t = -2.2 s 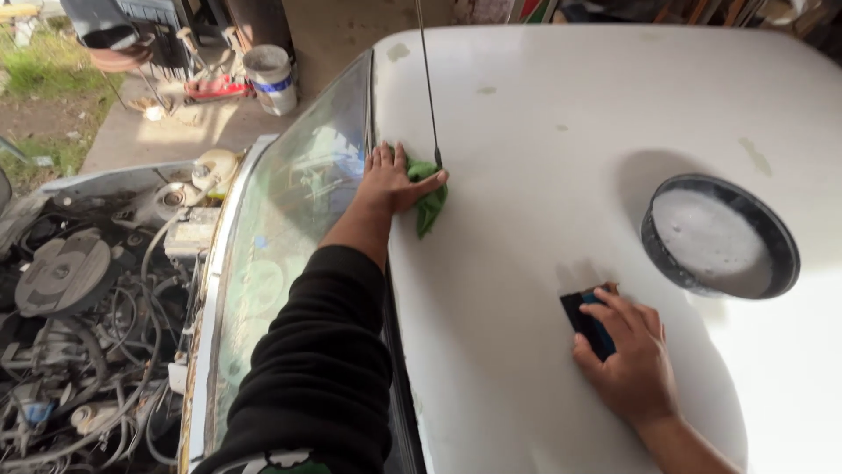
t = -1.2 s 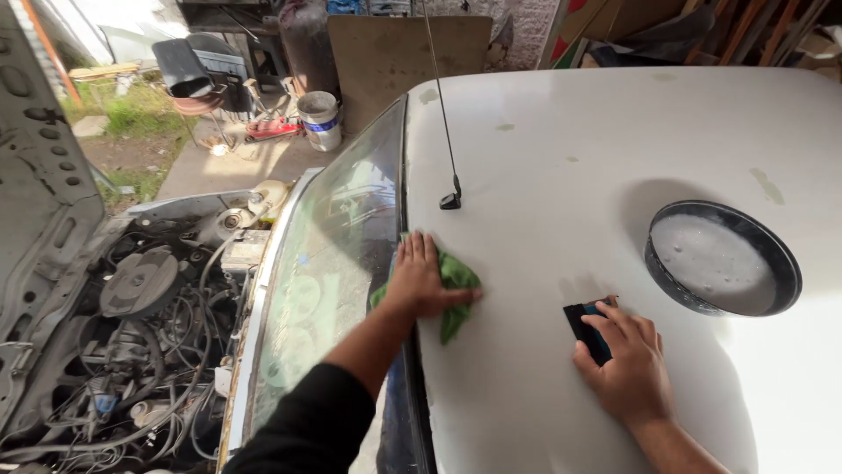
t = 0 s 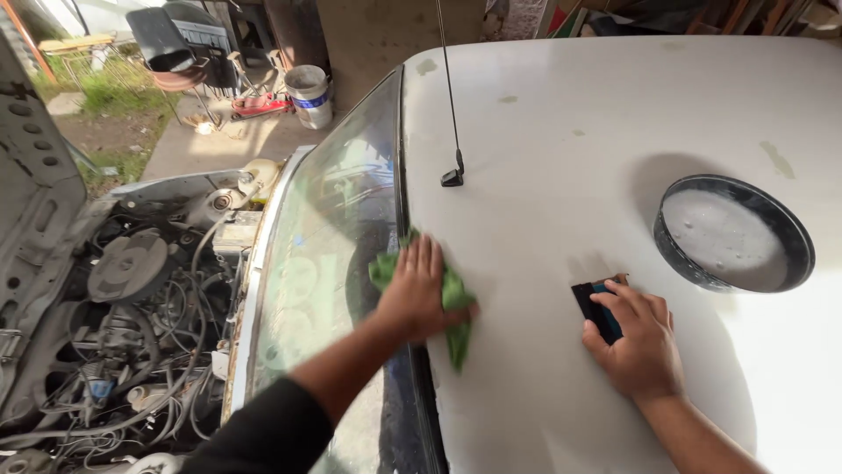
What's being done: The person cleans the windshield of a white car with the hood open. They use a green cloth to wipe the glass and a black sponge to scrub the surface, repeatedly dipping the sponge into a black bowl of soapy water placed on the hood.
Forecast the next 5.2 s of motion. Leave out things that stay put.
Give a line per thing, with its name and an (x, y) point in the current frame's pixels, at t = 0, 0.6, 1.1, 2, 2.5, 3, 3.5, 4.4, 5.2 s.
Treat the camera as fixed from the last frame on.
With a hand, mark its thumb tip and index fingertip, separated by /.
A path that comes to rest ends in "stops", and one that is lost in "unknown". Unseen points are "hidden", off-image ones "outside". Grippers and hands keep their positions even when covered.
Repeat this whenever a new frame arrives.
green cloth: (445, 292) (441, 289) (437, 182) (376, 121) (472, 362) (426, 235) (529, 342) (549, 301) (549, 301)
left hand: (477, 307)/(431, 239) (478, 294)/(434, 239) (440, 161)/(428, 148) (319, 103)/(362, 90) (508, 404)/(502, 349) (471, 263)/(451, 235) (544, 395)/(544, 356) (450, 291)/(412, 257) (454, 287)/(413, 256)

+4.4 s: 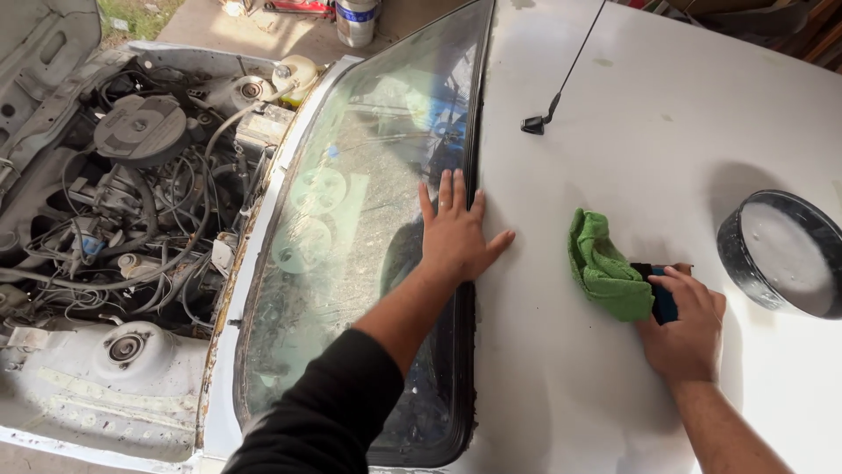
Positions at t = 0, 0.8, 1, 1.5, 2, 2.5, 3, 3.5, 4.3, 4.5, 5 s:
black and blue sponge block: (658, 292) (660, 291) (662, 293) (663, 294) (765, 274) (767, 256) outside outside outside (756, 208) (503, 224)
left hand: (511, 236)/(476, 193) (516, 232)/(477, 192) (517, 246)/(476, 199) (528, 333)/(482, 273) (622, 358)/(619, 286) (613, 345)/(611, 278) (611, 343)/(612, 278) (609, 343)/(611, 278) (607, 355)/(604, 287) (606, 354)/(610, 287) (529, 425)/(517, 373)
right hand: (632, 305)/(653, 281) (629, 303)/(653, 281) (631, 303)/(655, 280) (637, 301)/(672, 276) (755, 288)/(785, 261) (762, 283)/(774, 266) outside outside (822, 247)/outside (724, 210)/(791, 182) (487, 219)/(507, 201)

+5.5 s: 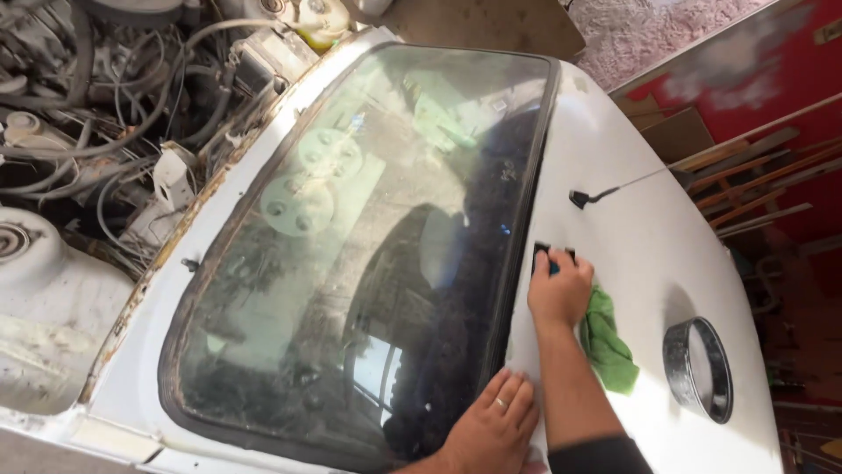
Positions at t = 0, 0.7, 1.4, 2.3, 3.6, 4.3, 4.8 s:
black and blue sponge block: (551, 262) (540, 281) (537, 282) (546, 255) (546, 246) (545, 261) (544, 271)
left hand: (533, 446)/(527, 409) (521, 411)/(511, 406) stops

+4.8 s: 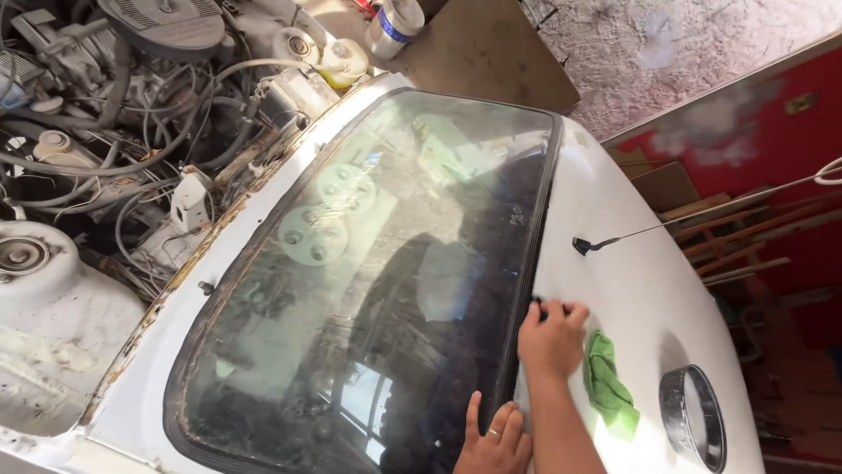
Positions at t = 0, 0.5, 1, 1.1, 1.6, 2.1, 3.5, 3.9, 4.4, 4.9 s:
black and blue sponge block: (549, 311) (548, 298) (545, 323) (541, 289) (537, 322) (544, 293) (545, 283) (548, 291) (545, 327) (541, 277)

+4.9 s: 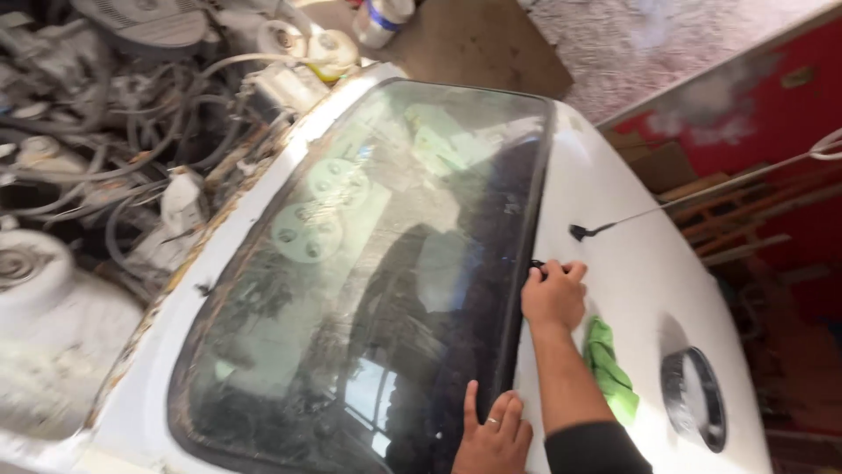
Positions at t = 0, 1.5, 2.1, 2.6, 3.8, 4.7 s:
green cloth: (610, 370) (596, 390) (553, 376) (544, 370) (532, 343) (534, 192)
black and blue sponge block: (546, 270) (661, 460) (655, 455) stops
left hand: (526, 434)/(516, 433) (598, 437)/(599, 386) (556, 432)/(542, 355) (550, 421)/(540, 353) (562, 373)/(534, 314) (554, 203)/(542, 178)
right hand: (537, 288)/(544, 292) (640, 456)/(664, 451) (637, 455)/(657, 449) (635, 454)/(654, 447) (631, 451)/(650, 444) (634, 456)/(655, 451)

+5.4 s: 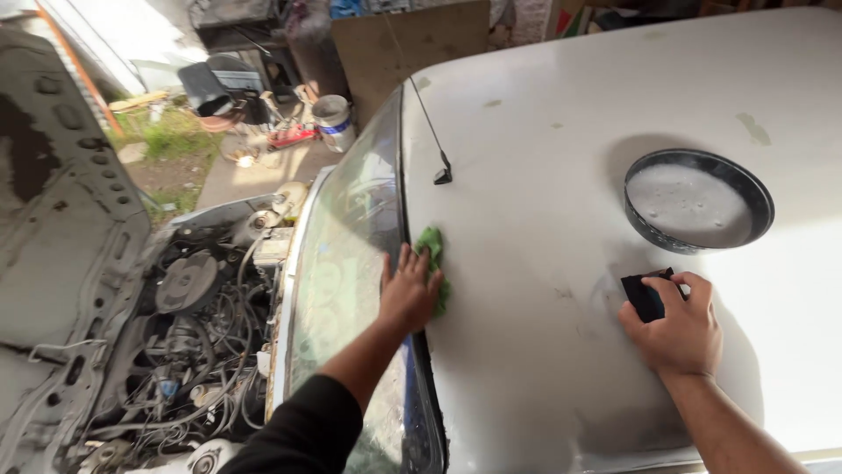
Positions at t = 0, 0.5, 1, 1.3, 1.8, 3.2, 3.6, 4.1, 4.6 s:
green cloth: (430, 266) (536, 416) (464, 350) (427, 275) (413, 182) (551, 343) stops
black and blue sponge block: (646, 295) (647, 296) (652, 294) (649, 292) (647, 292) (664, 292) stops
left hand: (438, 272)/(423, 248) (529, 463)/(524, 408) (476, 363)/(450, 329) (430, 280)/(412, 256) (418, 185)/(404, 169) (417, 183)/(410, 187) (427, 240)/(408, 229) (448, 355)/(416, 322) (438, 315)/(411, 291)
right hand: (627, 309)/(646, 286) (626, 307)/(642, 286) (634, 307)/(651, 286) (630, 304)/(645, 282) (625, 306)/(644, 282) (641, 303)/(663, 284) stops

